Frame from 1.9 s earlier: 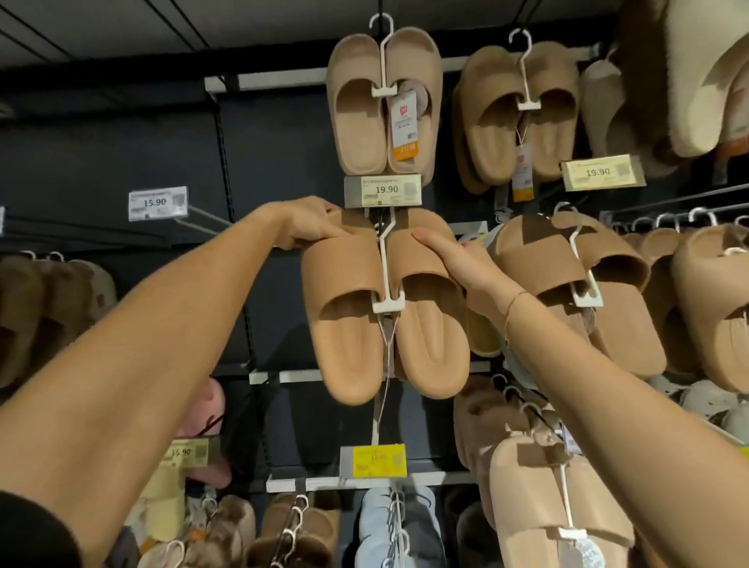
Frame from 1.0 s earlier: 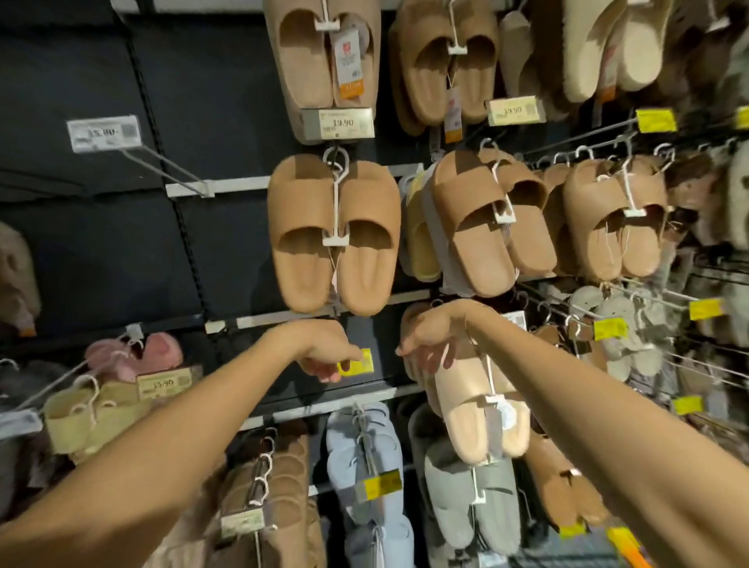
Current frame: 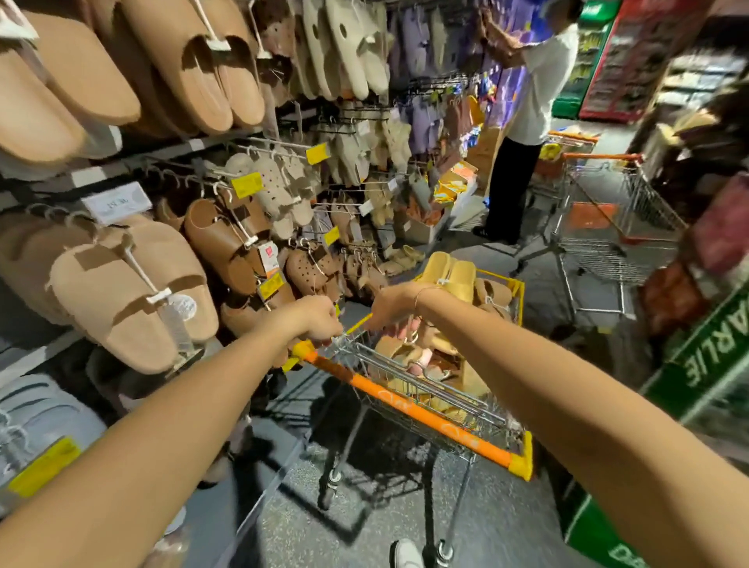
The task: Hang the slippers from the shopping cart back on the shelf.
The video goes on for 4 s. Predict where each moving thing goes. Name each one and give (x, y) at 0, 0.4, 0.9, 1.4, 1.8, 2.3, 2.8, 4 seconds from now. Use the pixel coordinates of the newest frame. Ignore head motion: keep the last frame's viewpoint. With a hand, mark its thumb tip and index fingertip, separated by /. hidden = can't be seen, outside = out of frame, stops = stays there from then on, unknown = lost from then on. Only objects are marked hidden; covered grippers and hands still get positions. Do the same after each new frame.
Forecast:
tan slippers on a hanger: (396, 349) (396, 349) (396, 349) (409, 337) (395, 329) (380, 296) (321, 271) outside
left hand: (340, 325)/(326, 338) (416, 318)/(405, 332) (425, 342)/(409, 349) (414, 294)/(411, 315) (398, 277)/(403, 279) (391, 223)/(393, 225) (328, 179)/(335, 182) unknown
right hand: (366, 328)/(385, 334) (448, 320)/(457, 325) (435, 339)/(451, 343) (442, 327)/(448, 334) (452, 272)/(448, 281) (407, 280)/(417, 244) (342, 254)/(360, 223) outside

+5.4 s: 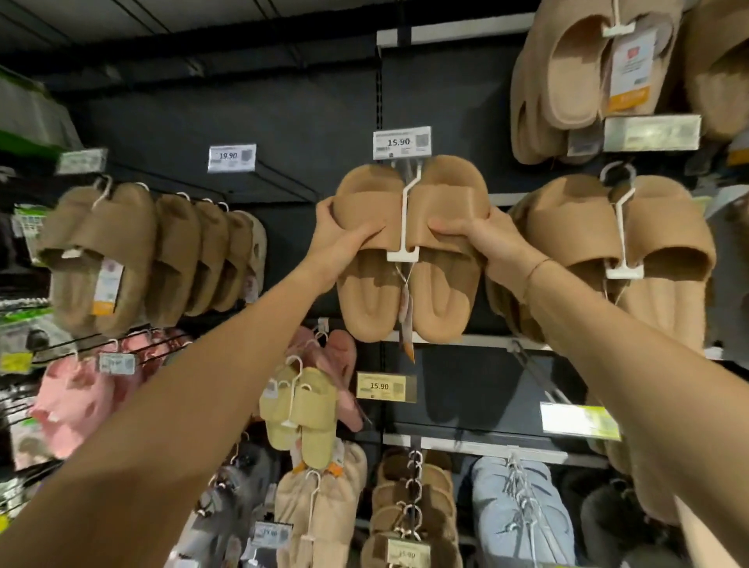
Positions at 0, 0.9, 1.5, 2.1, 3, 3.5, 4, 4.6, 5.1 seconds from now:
tan slippers on a hanger: (407, 248) (405, 261) (403, 257) (405, 272) stops
left hand: (382, 221)/(343, 201) (394, 244)/(366, 221) (395, 283)/(386, 277) (485, 375)/(469, 366) unknown
right hand: (427, 218)/(446, 203) (424, 238)/(460, 225) (417, 281)/(428, 268) (505, 379)/(512, 383) unknown

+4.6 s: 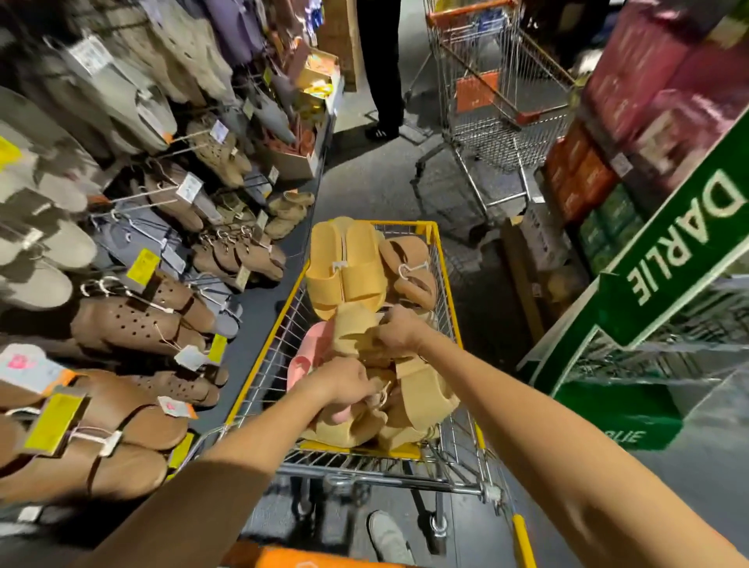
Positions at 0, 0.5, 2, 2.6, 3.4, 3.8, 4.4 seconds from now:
pale yellow slippers on a hanger: (360, 331) (321, 346) hidden hidden hidden hidden hidden
left hand: (377, 383)/(359, 396) (345, 372)/(285, 330) unknown
right hand: (378, 335)/(383, 340) (293, 277)/(284, 278) unknown

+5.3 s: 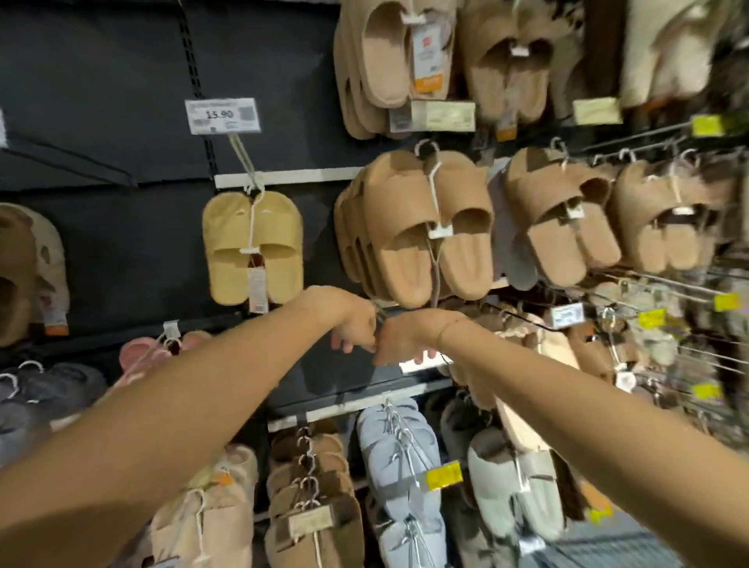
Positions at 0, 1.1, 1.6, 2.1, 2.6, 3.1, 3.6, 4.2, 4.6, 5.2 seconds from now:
bright yellow slippers on a hanger: hidden outside outside outside outside outside outside (723, 450) (452, 367) (269, 267)
left hand: (371, 346)/(359, 349) outside outside outside outside outside outside (732, 342)/(732, 352) (461, 219)/(459, 235) (222, 164)/(241, 181)
right hand: (378, 358)/(383, 354) outside outside outside outside outside outside outside (486, 224)/(474, 236) (254, 160)/(252, 172)

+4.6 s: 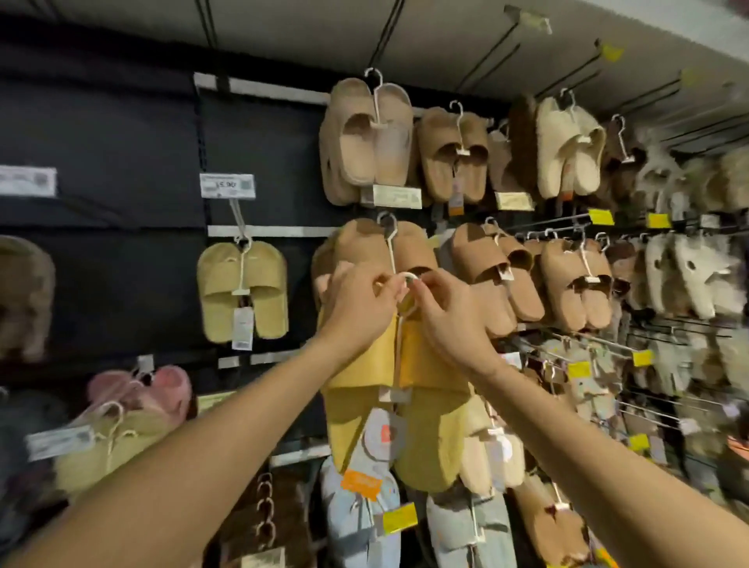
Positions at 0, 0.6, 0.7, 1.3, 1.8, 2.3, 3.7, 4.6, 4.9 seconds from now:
bright yellow slippers on a hanger: (396, 392) (243, 300) (235, 292) (215, 256) (223, 265) (235, 281) hidden hidden hidden
left hand: (398, 273)/(399, 285) (223, 221)/(236, 235) (221, 213)/(234, 224) (213, 188)/(228, 185) (218, 189)/(227, 198) (235, 246)/(227, 226) outside outside outside
right hand: (415, 278)/(409, 286) (249, 220)/(246, 228) (243, 213)/(243, 220) (238, 196)/(235, 184) (241, 194)/(238, 199) (241, 249)/(250, 232) outside outside outside

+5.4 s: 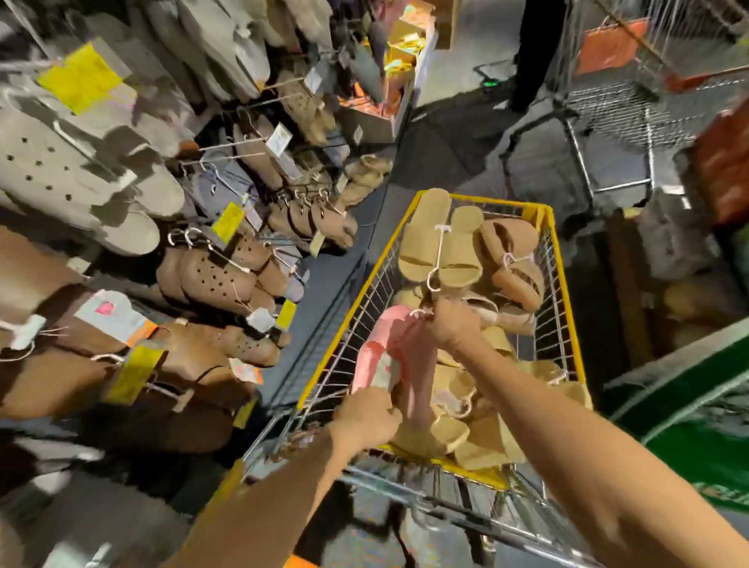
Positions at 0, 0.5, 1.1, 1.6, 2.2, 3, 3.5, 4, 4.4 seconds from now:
pink slippers on a hanger: (398, 361) (398, 364) (391, 380) hidden hidden hidden hidden hidden hidden
left hand: (392, 412)/(379, 422) (381, 409)/(375, 422) (374, 351)/(368, 354) outside unknown
right hand: (431, 320)/(434, 322) (412, 323)/(421, 323) (400, 334)/(393, 321) outside unknown

